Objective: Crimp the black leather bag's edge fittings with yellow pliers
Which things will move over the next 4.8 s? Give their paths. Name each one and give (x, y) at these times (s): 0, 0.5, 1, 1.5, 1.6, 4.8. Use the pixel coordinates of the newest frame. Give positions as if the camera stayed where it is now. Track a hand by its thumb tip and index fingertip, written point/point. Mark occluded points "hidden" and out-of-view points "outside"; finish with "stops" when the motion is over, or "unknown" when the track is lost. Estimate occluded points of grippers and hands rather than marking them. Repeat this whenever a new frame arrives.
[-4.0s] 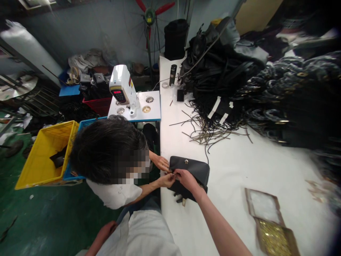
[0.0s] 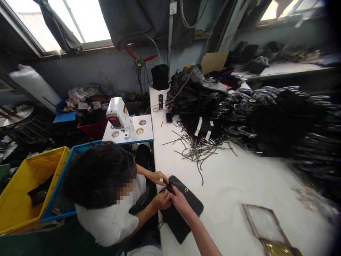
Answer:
black leather bag: hidden (185, 212) (180, 210) (171, 226) (173, 228) hidden

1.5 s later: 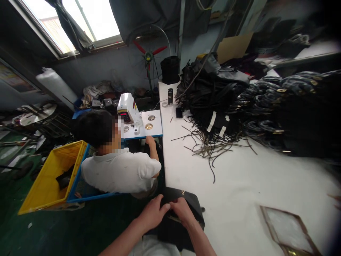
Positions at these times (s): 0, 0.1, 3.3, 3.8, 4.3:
black leather bag: (180, 219) (183, 222) hidden (143, 228) (112, 247)
yellow-handled pliers: hidden hidden hidden (134, 217) (111, 231)

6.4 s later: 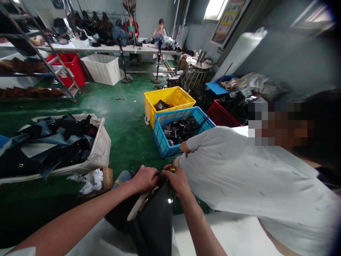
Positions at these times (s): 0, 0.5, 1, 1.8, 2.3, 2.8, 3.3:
black leather bag: (147, 217) (147, 228) (131, 232) (122, 229) (121, 232) (125, 237) (130, 241)
yellow-handled pliers: (172, 170) (176, 177) (168, 188) (163, 192) (162, 190) (161, 190) (172, 190)
left hand: (159, 176)/(156, 179) (165, 185)/(160, 186) (155, 191)/(147, 191) (152, 191)/(148, 195) (152, 189)/(148, 192) (150, 188)/(146, 192) (139, 186)/(136, 188)
right hand: (164, 171)/(165, 169) (166, 178)/(168, 175) (158, 189)/(159, 185) (155, 195)/(157, 194) (154, 194)/(157, 192) (156, 194)/(154, 186) (164, 196)/(163, 188)

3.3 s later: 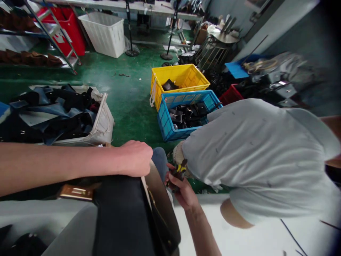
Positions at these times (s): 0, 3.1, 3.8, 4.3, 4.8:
black leather bag: (133, 217) hidden (146, 233) (149, 223) (160, 234)
yellow-handled pliers: (180, 171) hidden (170, 187) (176, 181) (188, 189)

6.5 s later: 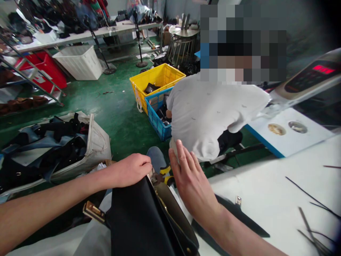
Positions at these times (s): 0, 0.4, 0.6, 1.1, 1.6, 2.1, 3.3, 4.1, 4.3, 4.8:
black leather bag: (149, 220) (143, 211) (140, 208) (137, 211) (141, 207) (137, 207) (149, 207) (163, 193) stops
yellow-handled pliers: (165, 175) (168, 173) (165, 173) (160, 174) (162, 176) (159, 178) (162, 177) (171, 168) (169, 168) (168, 168)
left hand: (152, 164)/(145, 173) (149, 164)/(142, 173) (150, 164)/(143, 174) (149, 166)/(142, 176) (153, 166)/(144, 176) (148, 166)/(141, 176) (147, 172)/(149, 179) (163, 160)/(164, 167) (161, 156)/(159, 163) (161, 154)/(157, 162)
right hand: (183, 172)/(168, 150) (180, 179)/(164, 163) (182, 172)/(166, 152) (178, 175)/(165, 152) (176, 175)/(168, 155) (169, 177)/(163, 160) (167, 177)/(166, 177) (179, 170)/(174, 170) (177, 169)/(173, 169) (171, 171)/(170, 172)

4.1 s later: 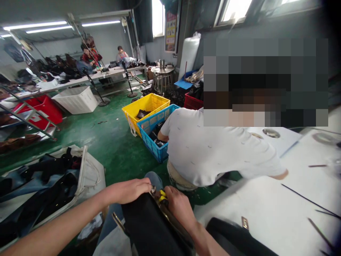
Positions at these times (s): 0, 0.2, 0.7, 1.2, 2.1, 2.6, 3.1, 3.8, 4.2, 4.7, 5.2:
black leather bag: (152, 228) (151, 229) (154, 228) (157, 233) (146, 242) (149, 246) (140, 241) (131, 243) (133, 249) (140, 249) (142, 252)
yellow-handled pliers: (162, 196) (160, 196) (159, 197) (158, 198) (156, 198) (154, 202) (152, 194) (150, 193) (154, 195) (156, 194) (149, 191)
left hand: (149, 189)/(152, 196) (147, 185)/(147, 193) (148, 182)/(145, 192) (148, 185)/(145, 193) (140, 192)/(137, 202) (139, 191)/(136, 201) (136, 187)/(132, 198) (135, 190)/(131, 198) (139, 191)/(135, 200) (143, 196)/(138, 200) (131, 201)/(131, 208)
right hand: (170, 197)/(165, 198) (168, 196)/(164, 197) (163, 199)/(162, 200) (159, 203)/(159, 205) (161, 196)/(162, 196) (158, 202)/(159, 203) (160, 192)/(158, 190) (159, 186)/(148, 174) (159, 186)/(159, 185) (163, 191)/(161, 190) (150, 182)/(152, 183)

